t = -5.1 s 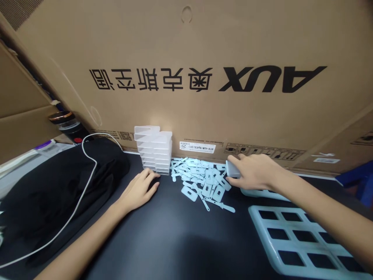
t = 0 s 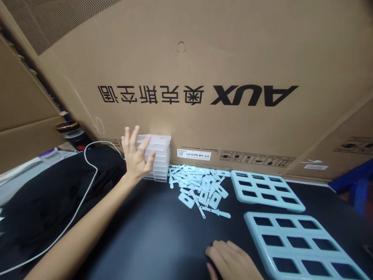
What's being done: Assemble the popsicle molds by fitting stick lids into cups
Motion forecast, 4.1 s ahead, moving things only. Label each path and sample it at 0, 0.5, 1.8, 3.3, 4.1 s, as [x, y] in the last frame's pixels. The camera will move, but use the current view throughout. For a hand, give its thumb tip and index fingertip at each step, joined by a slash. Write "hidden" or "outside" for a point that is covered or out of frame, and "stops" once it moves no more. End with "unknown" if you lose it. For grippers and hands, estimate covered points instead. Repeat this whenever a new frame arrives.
stack of clear popsicle cups: [155, 158] [154, 157] [181, 168] [184, 173] [182, 177]
light blue nine-slot tray: [300, 244] [300, 244] [300, 244] [287, 234] [280, 230]
left hand: [157, 153]/[151, 135] [135, 153]/[133, 142] [167, 181]/[162, 158] [158, 183]/[160, 165] [158, 186]/[156, 161]

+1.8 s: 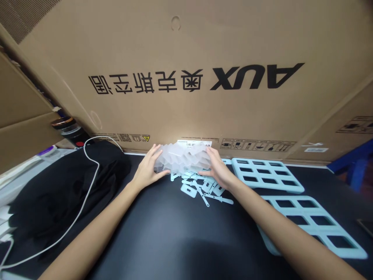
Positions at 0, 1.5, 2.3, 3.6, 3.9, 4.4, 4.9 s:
stack of clear popsicle cups: [183, 159] [186, 163] [184, 167] stops
light blue nine-slot tray: [306, 222] [288, 215] [283, 212] stops
clear popsicle cup: hidden hidden [232, 185] [215, 220] [215, 220] [215, 220] [265, 257]
left hand: [169, 171]/[163, 150] [160, 174]/[161, 157] [161, 177]/[157, 153] [146, 164]/[147, 155] [149, 168]/[147, 156] [167, 202]/[167, 183] outside/[256, 228]
right hand: [209, 146]/[205, 145] [220, 174]/[216, 163] [239, 186]/[239, 180] [227, 208]/[222, 203] [224, 194]/[219, 187] [223, 203]/[223, 198] [224, 193]/[228, 192]

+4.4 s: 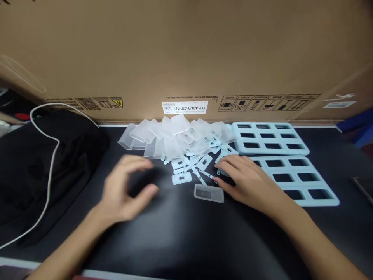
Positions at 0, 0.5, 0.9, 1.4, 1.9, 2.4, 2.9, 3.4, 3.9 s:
clear popsicle cup: [209, 194] [261, 227] [211, 230] [189, 202] [190, 209] [191, 203] [192, 198] [193, 193] [199, 195]
light blue slotted lid: hidden [221, 158] [231, 151] [199, 197] [197, 211] [200, 218] [207, 204] [200, 196] [210, 200]
light blue popsicle stick: [210, 177] [210, 177] [210, 177] [213, 178] [215, 180] [217, 181] [236, 180] [229, 193] [223, 204]
left hand: [151, 181]/[148, 160] [260, 261]/[258, 205] [219, 234]/[211, 221] [212, 239]/[201, 185] [209, 245]/[209, 199] [209, 231]/[209, 208] [211, 234]/[213, 223] [208, 217]/[208, 211] [203, 215]/[213, 214]
right hand: [218, 175]/[218, 169] [221, 163]/[225, 162] [236, 156]/[234, 151] [209, 189]/[204, 182] [204, 201]/[203, 195] [223, 183]/[221, 185] [229, 181]/[224, 177] [231, 187]/[223, 186] [212, 205]/[214, 191]

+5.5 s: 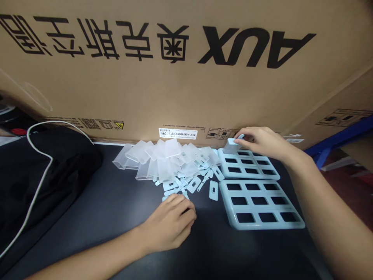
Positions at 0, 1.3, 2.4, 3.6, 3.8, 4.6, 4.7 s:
clear popsicle cup: [211, 156] [211, 156] [221, 161] [187, 219] [186, 217] [185, 225] [184, 225]
light blue slotted lid: [214, 191] [214, 191] [214, 191] [208, 192] [209, 195] [193, 221] [191, 223]
left hand: [190, 220]/[192, 222] [191, 221]/[193, 221] [190, 218]/[197, 203] [200, 248]/[197, 197] [192, 247]/[195, 198] [208, 262]/[194, 200] [207, 267]/[194, 201]
right hand: [235, 140]/[236, 141] [229, 140]/[234, 143] [235, 168]/[232, 167] [213, 193]/[211, 194] [208, 194]/[211, 195] [196, 212]/[193, 204] [193, 214]/[192, 208]

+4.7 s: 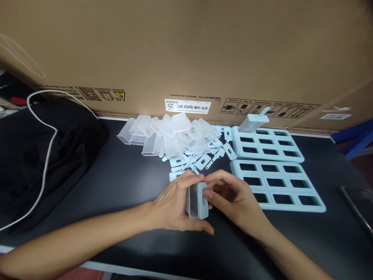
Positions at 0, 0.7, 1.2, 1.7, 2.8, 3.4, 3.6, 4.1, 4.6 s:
clear popsicle cup: [194, 201] [190, 209] [194, 219] hidden [197, 188] [203, 196] [212, 195] [276, 128] [272, 125]
light blue slotted lid: [202, 201] [196, 211] [200, 220] [199, 225] [206, 188] [216, 197] [231, 195] [293, 120] [281, 120]
light blue popsicle stick: hidden [199, 174] [199, 174] [199, 173] [237, 183] [225, 200] [247, 193] [306, 117] [293, 113]
left hand: [216, 242]/[206, 179] [210, 240]/[210, 197] [202, 233]/[210, 209] [199, 235]/[209, 215] [202, 200]/[195, 192] [201, 200]/[191, 198] [206, 206]/[196, 199] [204, 207]/[205, 206] [203, 207]/[205, 206]
right hand: [204, 192]/[202, 185] [200, 202]/[204, 193] [218, 184]/[209, 182] [211, 181]/[208, 188] [224, 187]/[222, 181] [215, 208]/[208, 191] [235, 202]/[220, 187] [292, 126]/[289, 119] [285, 115]/[288, 117]

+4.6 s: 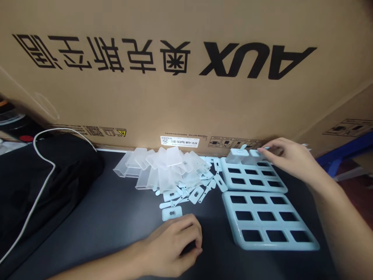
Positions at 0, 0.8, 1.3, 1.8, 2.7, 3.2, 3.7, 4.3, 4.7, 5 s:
clear popsicle cup: hidden [202, 164] [202, 164] [212, 171] [198, 270] [195, 279] [195, 272] [190, 248] [187, 245] [183, 241]
light blue slotted lid: [220, 182] [220, 182] [220, 182] [220, 182] [221, 195] [218, 194] [206, 208] [212, 210] [210, 223] [195, 244]
left hand: [196, 250]/[198, 249] [197, 249]/[198, 251] [194, 249]/[197, 250] [193, 243]/[196, 235] [193, 269]/[201, 255] [192, 273]/[199, 258] [194, 264]/[200, 250] outside/[201, 221] outside/[198, 221] outside/[192, 211]
right hand: [259, 151]/[262, 152] [269, 150]/[272, 149] [216, 173]/[216, 169] [227, 174]/[228, 176] [215, 196]/[217, 192] [217, 194]/[215, 188] [207, 215]/[199, 208] [211, 213]/[204, 209] [210, 219]/[202, 215] [196, 242]/[192, 234]

